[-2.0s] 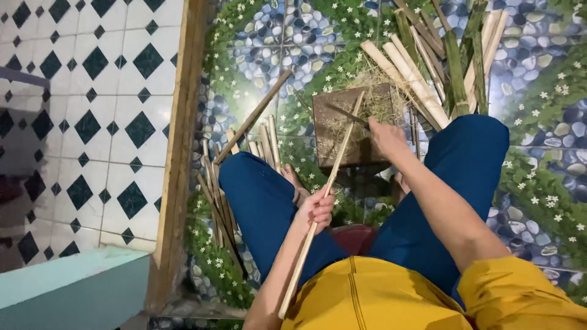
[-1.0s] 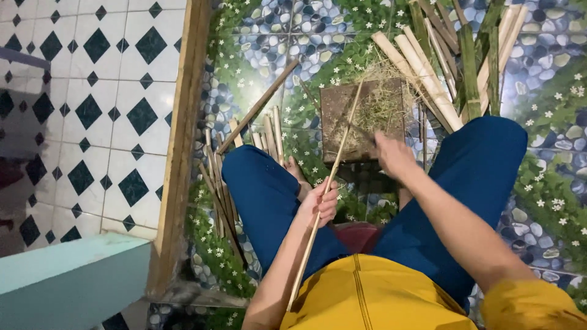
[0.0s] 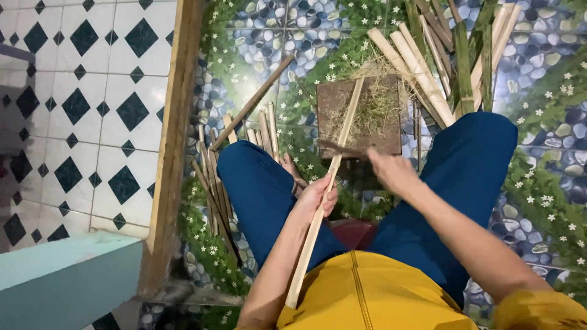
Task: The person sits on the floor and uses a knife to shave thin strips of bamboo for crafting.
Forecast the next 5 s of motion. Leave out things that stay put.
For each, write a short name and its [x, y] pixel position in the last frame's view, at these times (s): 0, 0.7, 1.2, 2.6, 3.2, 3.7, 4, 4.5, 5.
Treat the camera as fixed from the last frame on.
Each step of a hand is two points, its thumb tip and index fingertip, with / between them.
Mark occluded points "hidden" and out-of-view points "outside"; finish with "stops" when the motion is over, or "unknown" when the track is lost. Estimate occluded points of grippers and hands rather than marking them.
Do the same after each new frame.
flat bamboo strip: [327, 190] [330, 190] [329, 192] [330, 185] [335, 184] [330, 184] [332, 180] [334, 180] [332, 188]
dark-bladed knife: [353, 152] [368, 114] [376, 107] [359, 131] [367, 124] [374, 116] [377, 105] [398, 62] [412, 80]
left hand: [327, 173]/[333, 184] [330, 176]/[335, 181] [336, 177]/[341, 179] [340, 149]/[347, 152] [344, 143]/[349, 145] [340, 140]/[347, 141] [344, 142]/[350, 142] [346, 144]/[352, 145] [348, 153]/[354, 155]
right hand: [376, 165]/[372, 159] [386, 139]/[390, 127] [393, 122]/[392, 120] [380, 149]/[377, 138] [380, 145]/[379, 128] [389, 126]/[379, 117] [394, 123]/[384, 108] [408, 80]/[411, 75] [422, 97]/[422, 90]

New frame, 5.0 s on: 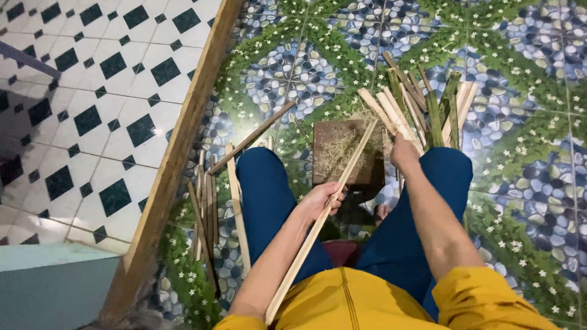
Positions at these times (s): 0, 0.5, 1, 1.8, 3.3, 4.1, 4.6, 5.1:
flat bamboo strip: [323, 215] [332, 209] [331, 212] [334, 213] [335, 207] [327, 208] [333, 203] [334, 205]
dark-bladed knife: [390, 134] [350, 177] [359, 173] [360, 172] [360, 172] [398, 136] [356, 174] [359, 178]
left hand: [338, 184]/[343, 187] [341, 182]/[345, 185] [339, 182]/[341, 180] [345, 180]/[349, 185] [346, 176]/[349, 181] [340, 170]/[339, 185] [348, 190]/[347, 185] [338, 180]/[341, 182]
right hand: [398, 147]/[398, 142] [368, 189]/[366, 179] [372, 183]/[369, 179] [367, 186]/[371, 180] [376, 191]/[371, 181] [406, 150]/[409, 148] [367, 188]/[367, 183] [369, 194]/[371, 189]

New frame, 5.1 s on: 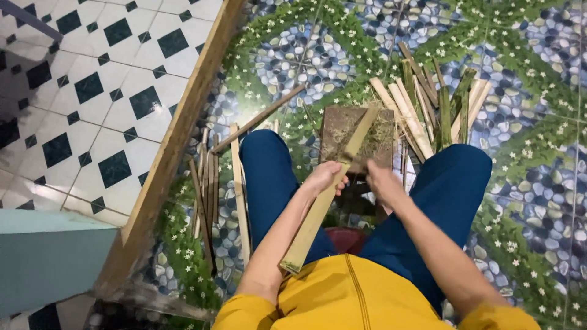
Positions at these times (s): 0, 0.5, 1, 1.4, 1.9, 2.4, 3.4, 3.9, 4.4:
flat bamboo strip: [331, 188] [324, 181] [320, 180] [331, 172] [302, 162] [322, 132] [314, 135] [315, 137] [314, 131]
dark-bladed knife: [359, 162] [371, 145] [366, 143] [361, 126] [347, 109] [328, 154] [358, 141] [351, 138] [347, 132]
left hand: [337, 163]/[340, 166] [333, 155]/[339, 166] [333, 155]/[339, 163] [265, 165]/[324, 150] [241, 204]/[280, 187] [269, 131]/[285, 134] [267, 133]/[287, 128] [279, 133]/[301, 141] [249, 124]/[280, 134]
right hand: [368, 179]/[370, 173] [373, 160]/[376, 153] [365, 153]/[362, 139] [360, 144]/[356, 136] [342, 137]/[339, 129] [328, 170]/[329, 151] [357, 160]/[360, 154] [357, 166]/[360, 159] [348, 163]/[352, 153]

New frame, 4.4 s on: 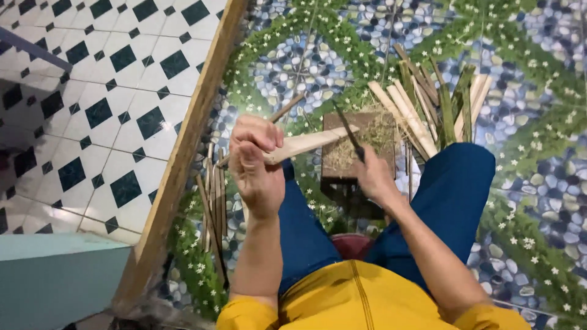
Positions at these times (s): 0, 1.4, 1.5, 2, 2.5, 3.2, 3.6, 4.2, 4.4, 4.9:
flat bamboo strip: [305, 143] [322, 119] [325, 117] [331, 112] [333, 114] [330, 110] [326, 106] [323, 105] [320, 108] [327, 111]
dark-bladed knife: [350, 135] [348, 131] [341, 119] [340, 122] [338, 126] [342, 127] [350, 139] [359, 158] [357, 142] [340, 130]
left hand: [241, 141]/[274, 147] [302, 94]/[312, 105] [307, 90]/[316, 105] [308, 80]/[313, 98] [303, 78]/[311, 101] [295, 72]/[300, 100] [286, 71]/[297, 95] [277, 69]/[288, 92] [278, 76]/[288, 95] [300, 81]/[305, 104]
right hand: [353, 166]/[357, 156] [351, 160]/[351, 143] [350, 150]/[346, 129] [347, 157]/[347, 140] [347, 158]/[349, 144] [350, 162]/[352, 145] [357, 167]/[358, 156] [369, 169]/[368, 174] [361, 169]/[362, 162] [356, 163]/[351, 141]

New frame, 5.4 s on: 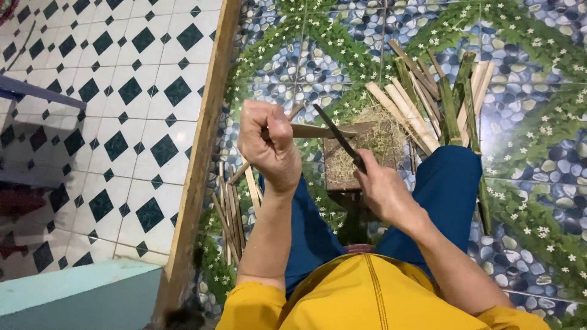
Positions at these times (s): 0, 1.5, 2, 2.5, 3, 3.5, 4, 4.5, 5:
flat bamboo strip: [307, 131] [305, 134] [299, 145] [298, 141] [299, 141] [298, 134] [300, 134] [302, 123] [300, 121]
dark-bladed knife: [342, 141] [349, 143] [341, 153] [329, 160] [349, 156] [343, 152] [356, 151] [358, 139] [339, 136]
left hand: [272, 105]/[283, 126] [270, 110]/[283, 127] [248, 135]/[264, 158] [241, 124]/[258, 153] [230, 117]/[260, 148] [218, 123]/[260, 141] [218, 124]/[259, 136] [238, 101]/[271, 105] [228, 97]/[260, 105]
right hand: [357, 174]/[353, 156] [356, 173]/[355, 156] [346, 171]/[352, 177] [342, 180]/[342, 165] [354, 177]/[362, 176] [349, 175]/[350, 165] [361, 164]/[362, 167] [365, 162]/[363, 158] [341, 156]/[341, 147]

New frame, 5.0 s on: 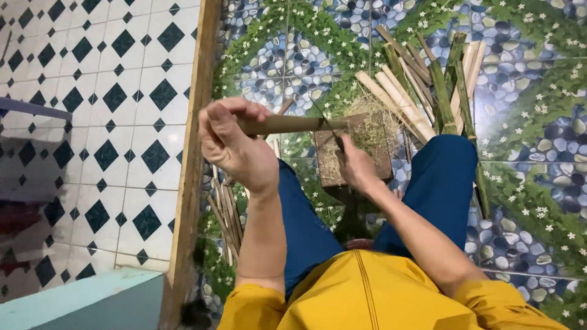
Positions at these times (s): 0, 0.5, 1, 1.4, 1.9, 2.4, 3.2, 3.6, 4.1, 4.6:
dark-bladed knife: [333, 131] [339, 136] [359, 135] [326, 138] [329, 140] [322, 143] [321, 138] [324, 140] [330, 143] [339, 141]
left hand: [208, 105]/[244, 110] [207, 107]/[245, 116] [195, 114]/[233, 95] [209, 105]/[230, 103] [217, 107]/[240, 106] [222, 109]/[244, 112] [217, 106]/[243, 109] [229, 112]/[261, 113] [234, 116]/[266, 117] [231, 119]/[267, 120]
right hand: [335, 151]/[336, 142] [343, 148]/[343, 152] [367, 152]/[370, 143] [334, 162]/[327, 144] [339, 169]/[335, 150] [325, 163]/[327, 153] [324, 157]/[333, 157] [334, 173]/[332, 149] [332, 133]/[325, 159] [341, 142]/[340, 158]

